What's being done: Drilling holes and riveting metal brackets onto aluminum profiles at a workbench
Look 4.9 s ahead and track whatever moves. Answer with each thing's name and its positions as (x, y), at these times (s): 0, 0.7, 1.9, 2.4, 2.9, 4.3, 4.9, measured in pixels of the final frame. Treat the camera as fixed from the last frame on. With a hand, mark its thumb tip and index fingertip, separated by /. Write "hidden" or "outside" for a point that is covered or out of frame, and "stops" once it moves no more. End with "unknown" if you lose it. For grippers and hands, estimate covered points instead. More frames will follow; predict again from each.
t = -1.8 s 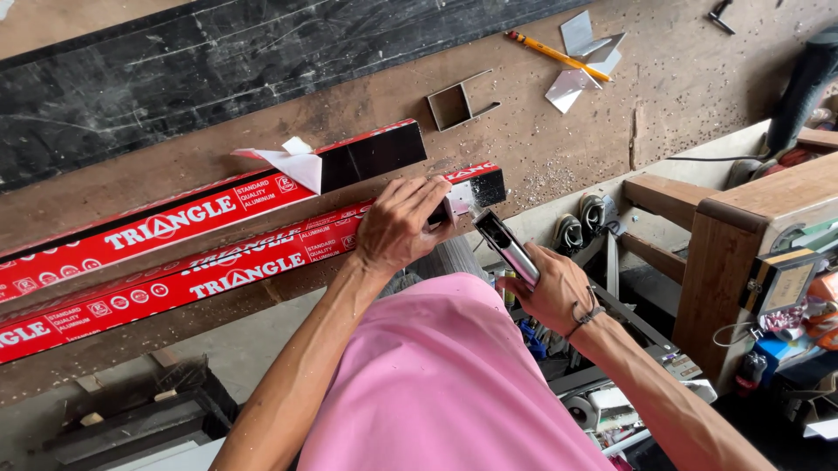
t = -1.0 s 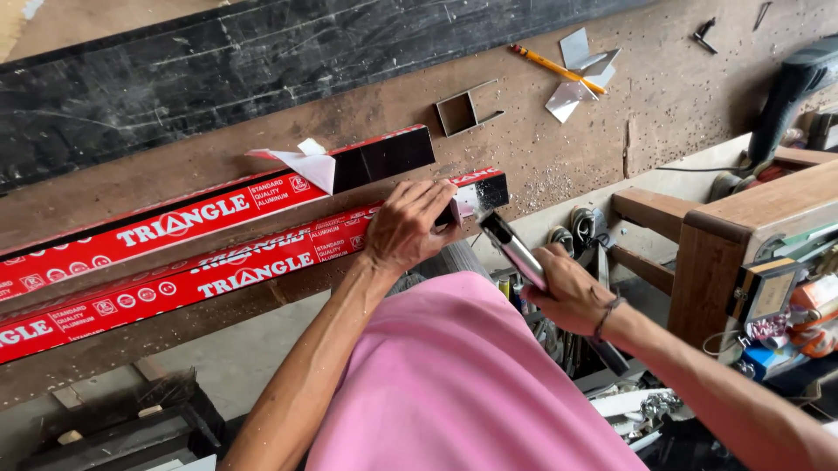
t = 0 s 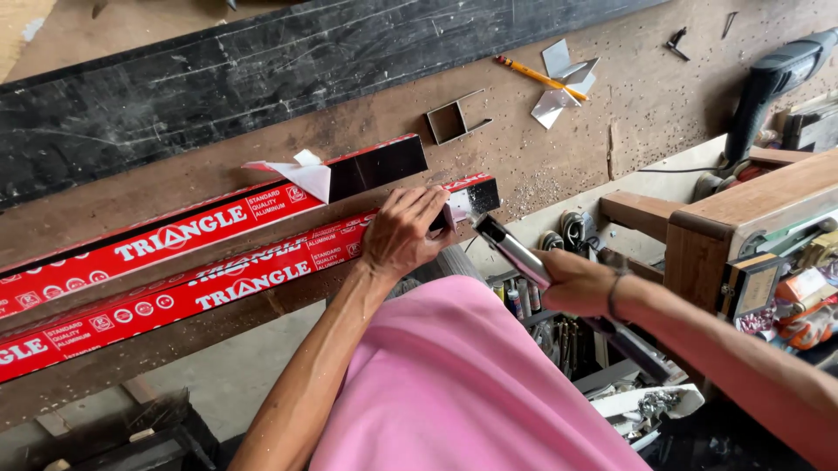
hand rivet gun with green and black handles: (530, 266) (502, 246) (757, 186) hidden hidden (792, 177) (652, 108)
small silver blind rivet: hidden hidden hidden hidden hidden (762, 90) (652, 32)
left hand: (456, 219)/(450, 193) (459, 221)/(452, 194) (355, 173)/(357, 157) outside outside (761, 191)/(707, 70) (481, 191)/(451, 160)
right hand: (551, 305)/(534, 281) (501, 268)/(515, 261) (704, 205)/(729, 191) unknown

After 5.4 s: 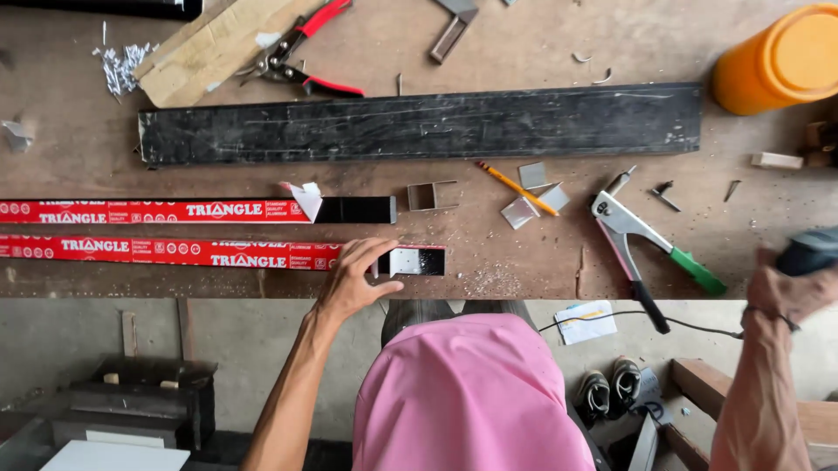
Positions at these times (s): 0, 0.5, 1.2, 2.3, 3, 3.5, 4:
dark teal corded electric drill: (809, 255) (627, 369) (433, 320) (391, 276) (388, 269) (383, 272) (364, 272)
right hand: (768, 248)/(819, 250) (545, 385)/(581, 342) (421, 354)/(442, 295) (392, 309)/(395, 252) (394, 300)/(400, 253) (391, 302)/(395, 251) (360, 297)/(393, 275)

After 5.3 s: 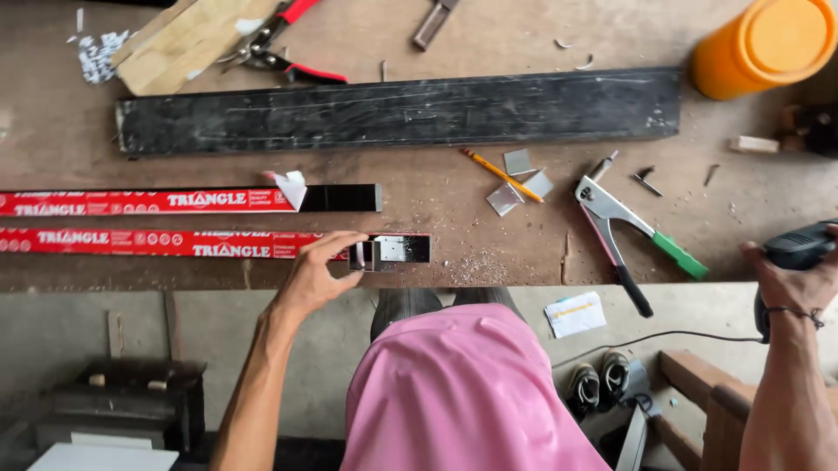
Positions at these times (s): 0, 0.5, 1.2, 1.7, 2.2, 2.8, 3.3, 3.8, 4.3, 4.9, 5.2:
dark teal corded electric drill: (799, 251) (789, 228) (789, 238) stops
small square aluminum offcut with two prongs: (364, 255) (388, 251) (389, 248) (388, 249) (389, 251) (393, 243) (392, 244) (389, 242) (391, 242) (388, 254) (391, 250)
small silver blind rivet: (614, 154) (614, 154) (614, 154) (614, 154) (614, 154) (614, 154) (614, 154) hidden hidden (609, 157) (596, 170)
left hand: (358, 270)/(366, 233) (391, 266)/(395, 229) (395, 266)/(383, 224) (391, 263)/(383, 226) (394, 267)/(385, 222) (384, 255)/(383, 215) (380, 252)/(384, 218) (378, 245)/(386, 218) (380, 248)/(387, 223) (395, 271)/(378, 233) (389, 268)/(378, 237)
right hand: (747, 244)/(820, 235) (745, 223)/(812, 229) (567, 298)/(556, 254) (414, 298)/(431, 260) (421, 285)/(426, 267) (380, 249)/(390, 263) (376, 249)/(387, 265) (371, 251)/(380, 265) (371, 249)/(376, 261) (594, 258)/(639, 221) (624, 279)/(636, 242)

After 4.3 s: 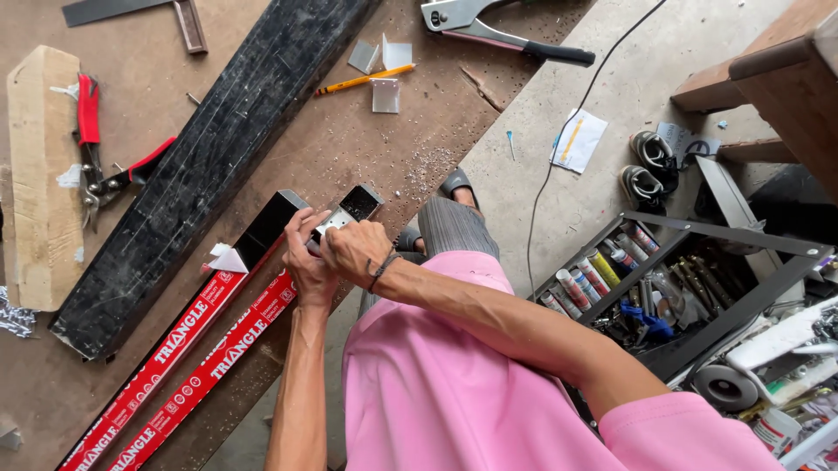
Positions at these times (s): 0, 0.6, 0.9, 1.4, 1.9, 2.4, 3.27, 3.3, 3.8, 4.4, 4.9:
hand rivet gun with green and black handles: (478, 22) (481, 23) (492, 30) (401, 239) (385, 243) (415, 248) (382, 231) (382, 231) (397, 223) (401, 218) (403, 207)
small square aluminum offcut with two prongs: (337, 224) (346, 232) (350, 228) (356, 219) (358, 218) (305, 207) (303, 158) stops
small silver blind rivet: hidden outside outside (329, 225) hidden hidden hidden hidden hidden hidden hidden
left hand: (327, 235)/(312, 211) (359, 241)/(312, 225) (357, 245)/(320, 230) (360, 238)/(325, 236) (359, 239)/(323, 233) (308, 231)/(274, 207) (350, 243)/(327, 221) stops
right hand: (324, 244)/(342, 249) (500, 65)/outside (537, 52)/(513, 12) (409, 272)/(434, 254) (385, 272)/(421, 260) (422, 298)/(458, 290) (387, 260)/(420, 249) (387, 259)/(419, 248) (406, 256)/(422, 234) (437, 247)/(442, 232) (411, 236)/(432, 221)

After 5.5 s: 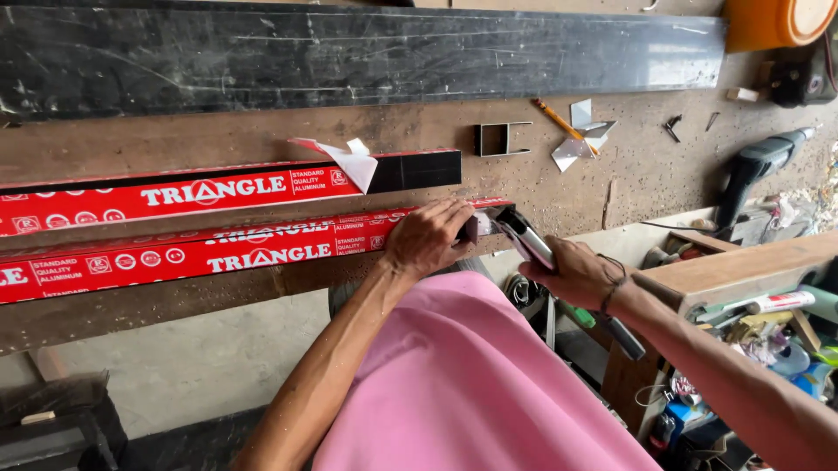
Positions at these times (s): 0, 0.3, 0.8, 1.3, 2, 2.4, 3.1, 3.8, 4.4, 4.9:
hand rivet gun with green and black handles: (534, 246) (525, 243) (619, 277) (676, 183) (648, 158) stops
dark teal corded electric drill: (757, 162) (757, 162) (757, 162) (757, 162) (767, 176) (735, 266) (569, 327) (569, 328) (559, 319) (551, 315)
right hand: (529, 275)/(543, 263) (510, 266)/(532, 263) (597, 306)/(618, 314) (660, 221)/(671, 198) (752, 168)/(772, 169) (722, 292)/(701, 288) (572, 369)/(578, 303) (577, 370)/(579, 304) (563, 360)/(572, 282) (566, 362)/(554, 271)

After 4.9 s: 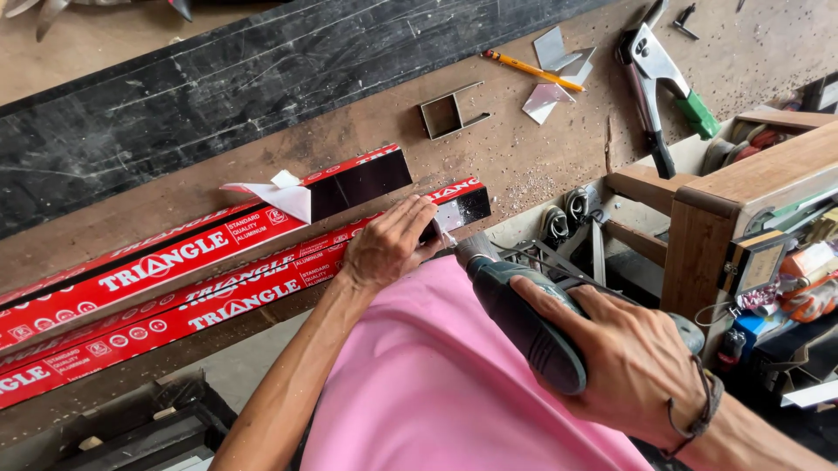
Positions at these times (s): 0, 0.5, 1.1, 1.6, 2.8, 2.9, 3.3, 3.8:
dark teal corded electric drill: (526, 318) (528, 322) (546, 327) (547, 336) (548, 327) (564, 320) (548, 299) (538, 296)
right hand: (542, 373)/(517, 277) (541, 376)/(510, 285) (538, 357)/(504, 303) (545, 346)/(498, 303) (575, 359)/(528, 282) (586, 356)/(549, 273) (565, 340)/(540, 253) (564, 332)/(533, 250)

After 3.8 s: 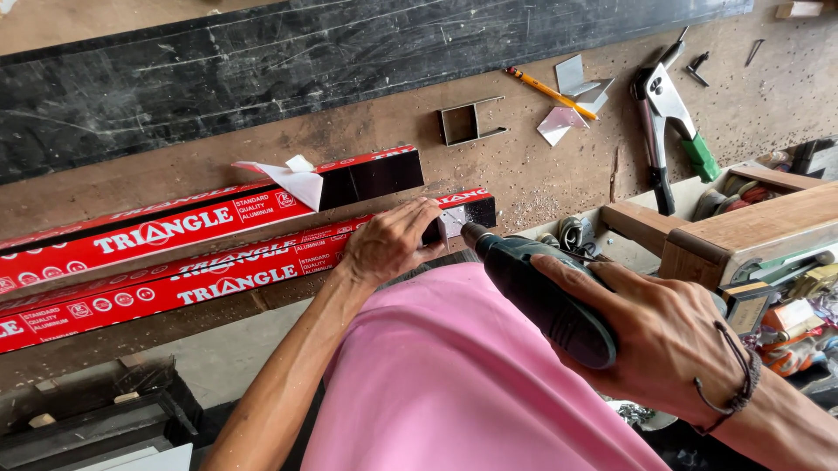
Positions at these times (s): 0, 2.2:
dark teal corded electric drill: (547, 297) (836, 240)
right hand: (564, 342)/(542, 256) (740, 306)/outside

